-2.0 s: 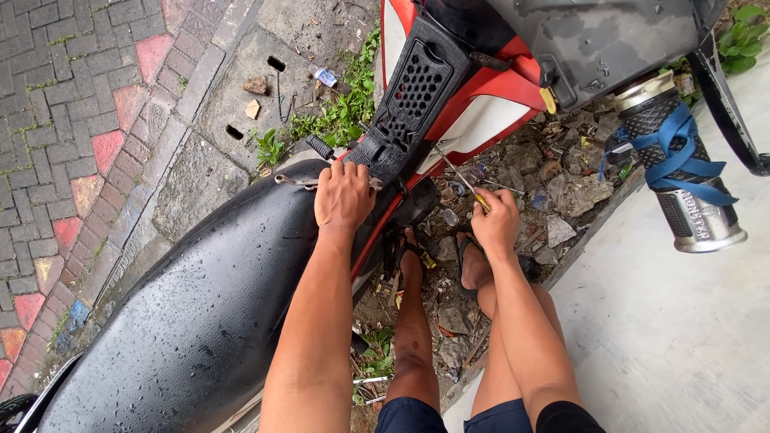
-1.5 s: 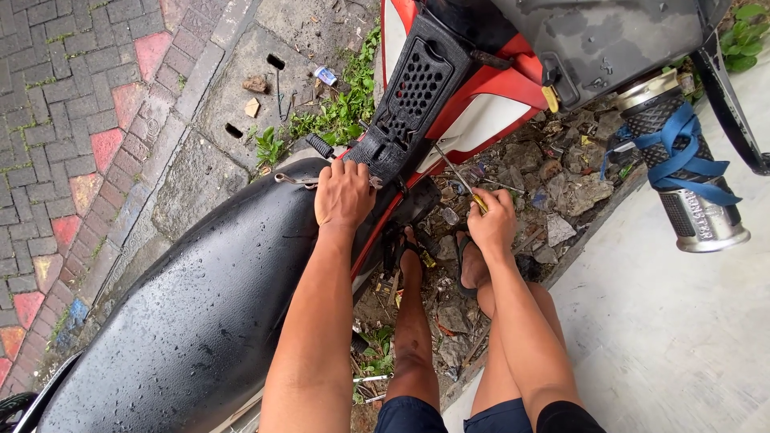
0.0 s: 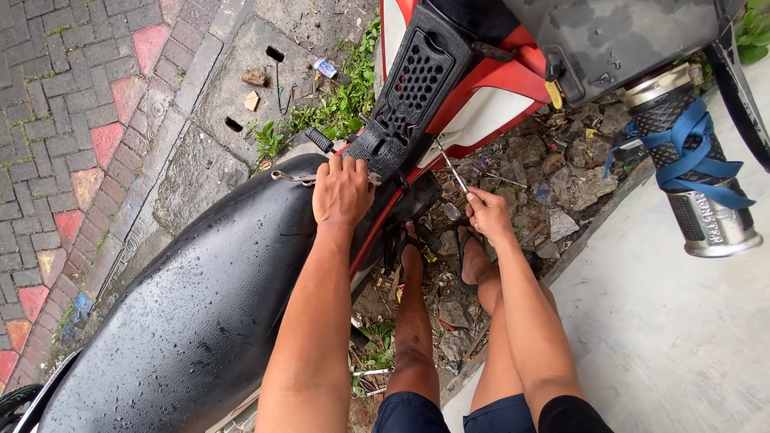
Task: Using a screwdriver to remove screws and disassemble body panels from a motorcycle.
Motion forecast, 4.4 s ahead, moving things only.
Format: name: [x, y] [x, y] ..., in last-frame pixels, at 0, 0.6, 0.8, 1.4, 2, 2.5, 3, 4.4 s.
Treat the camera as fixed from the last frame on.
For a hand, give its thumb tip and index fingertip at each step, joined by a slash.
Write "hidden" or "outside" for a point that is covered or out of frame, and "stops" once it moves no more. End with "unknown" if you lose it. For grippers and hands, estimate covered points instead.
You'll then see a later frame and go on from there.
right hand: [470, 196]/[465, 188] [469, 199]/[464, 189] [468, 197]/[465, 187] [477, 202]/[485, 190] [470, 203]/[477, 198] [478, 199]/[482, 193] [478, 198]/[483, 191] [469, 194]/[474, 184]

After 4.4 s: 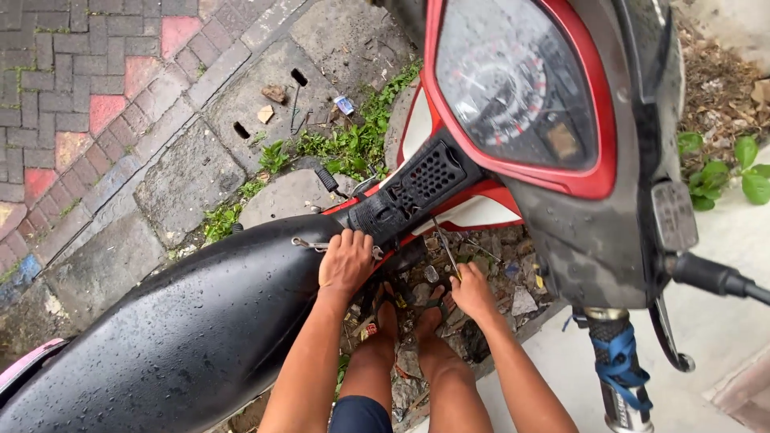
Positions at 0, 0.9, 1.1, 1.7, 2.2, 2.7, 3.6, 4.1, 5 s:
yellow-handled screwdriver: [450, 255] [451, 261] [453, 259] [456, 263] [458, 266] [454, 269] [451, 273] [448, 276] [454, 268]
bunch of metal wrenches: [333, 248] [340, 246] [337, 248] [330, 250] [320, 249] [366, 245] [387, 227] [390, 218] [388, 220]
left hand: [367, 257]/[362, 249] [367, 248]/[363, 249] [364, 247]/[361, 251] [355, 244]/[359, 248] [355, 242]/[355, 249] [369, 239]/[358, 252] [417, 220]/[407, 213] stops
right hand: [451, 278]/[457, 269] [452, 275]/[447, 273] [457, 276]/[451, 270] [461, 275]/[446, 271] [464, 273]/[445, 266] [460, 270]/[441, 268] [464, 290]/[449, 269] [455, 283]/[447, 282] [458, 281]/[460, 270]

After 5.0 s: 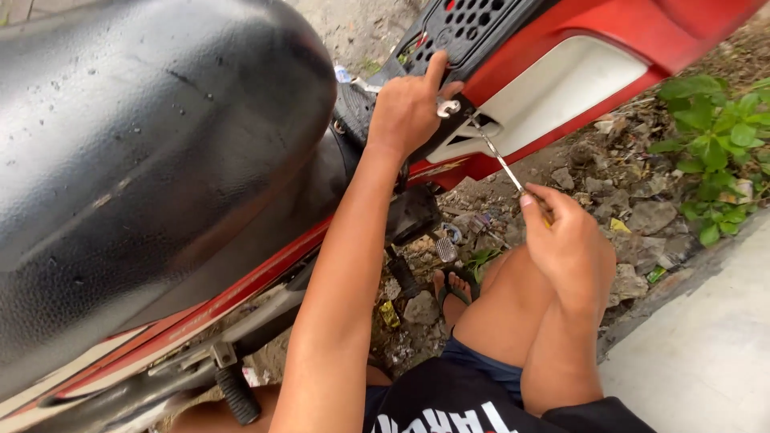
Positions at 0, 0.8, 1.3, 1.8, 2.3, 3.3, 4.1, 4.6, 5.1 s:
yellow-handled screwdriver: [517, 184] [537, 172] [546, 169] [545, 170] [550, 165] stops
right hand: [527, 202]/[525, 193] [550, 191]/[561, 165] [554, 186]/[571, 165] [582, 181]/[579, 163] [585, 169]/[596, 162] [586, 168]/[591, 167] [592, 174]/[578, 172] [572, 180]/[582, 165] [574, 175]/[574, 167]

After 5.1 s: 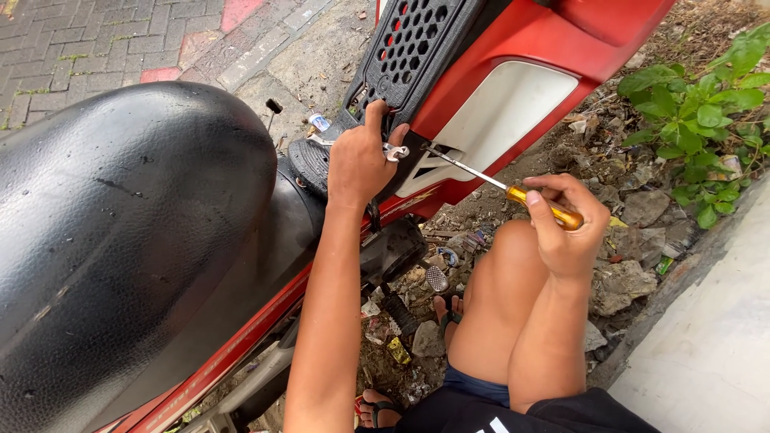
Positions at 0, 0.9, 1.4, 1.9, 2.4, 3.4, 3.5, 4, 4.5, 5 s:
bunch of metal wrenches: [357, 146] [371, 97] [365, 151] [387, 185] [397, 182] stops
left hand: [407, 127]/[384, 112] [439, 99]/[391, 46] [416, 144]/[397, 104] [417, 168]/[422, 146] [413, 156]/[424, 165] [408, 162]/[418, 161] [407, 161]/[418, 150] [421, 155]/[422, 153] [420, 154]/[419, 156] [418, 153]/[418, 158]
right hand: [529, 192]/[528, 183] [535, 192]/[529, 187] [545, 194]/[528, 187] [543, 193]/[531, 186] [548, 184]/[539, 218] [539, 190]/[549, 207] [551, 186]/[547, 216] [544, 188]/[545, 205] [538, 194]/[550, 194] [547, 199]/[557, 173]

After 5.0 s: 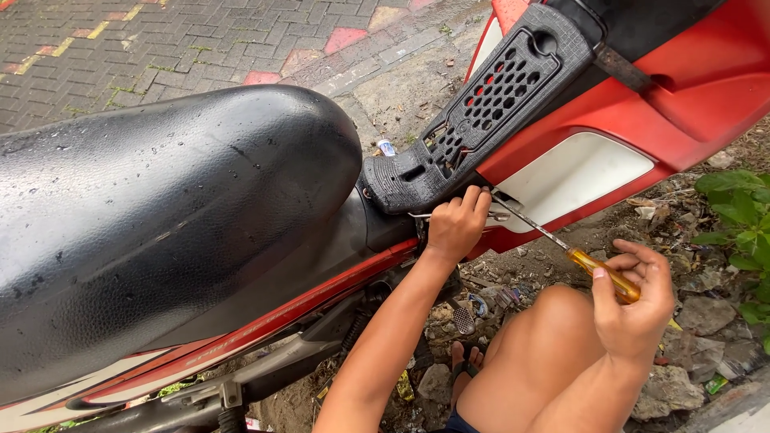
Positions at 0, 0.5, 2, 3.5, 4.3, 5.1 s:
yellow-handled screwdriver: [565, 247] [566, 245] [572, 246] [552, 255] stops
right hand: [604, 268]/[620, 246] [600, 267]/[610, 263] [600, 268]/[610, 266] [577, 279]/[570, 250] [573, 280]/[575, 252] [584, 273]/[582, 249]

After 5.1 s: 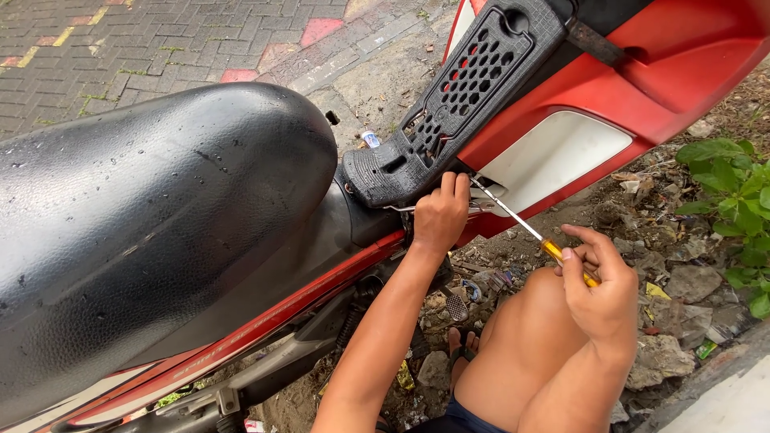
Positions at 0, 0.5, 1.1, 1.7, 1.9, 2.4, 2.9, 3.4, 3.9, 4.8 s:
left hand: [460, 182]/[458, 184] [460, 183]/[459, 183] [459, 184]/[459, 178] [460, 183]/[460, 178] [460, 184]/[461, 175] [457, 184]/[470, 173] stops
right hand: [569, 253]/[566, 229] [567, 254]/[561, 236] [558, 252]/[552, 267] [552, 252]/[569, 250] [557, 255]/[573, 246] [558, 248]/[561, 239] [546, 250]/[562, 237] [565, 254]/[564, 236] [560, 247]/[571, 237] [565, 245]/[575, 239]

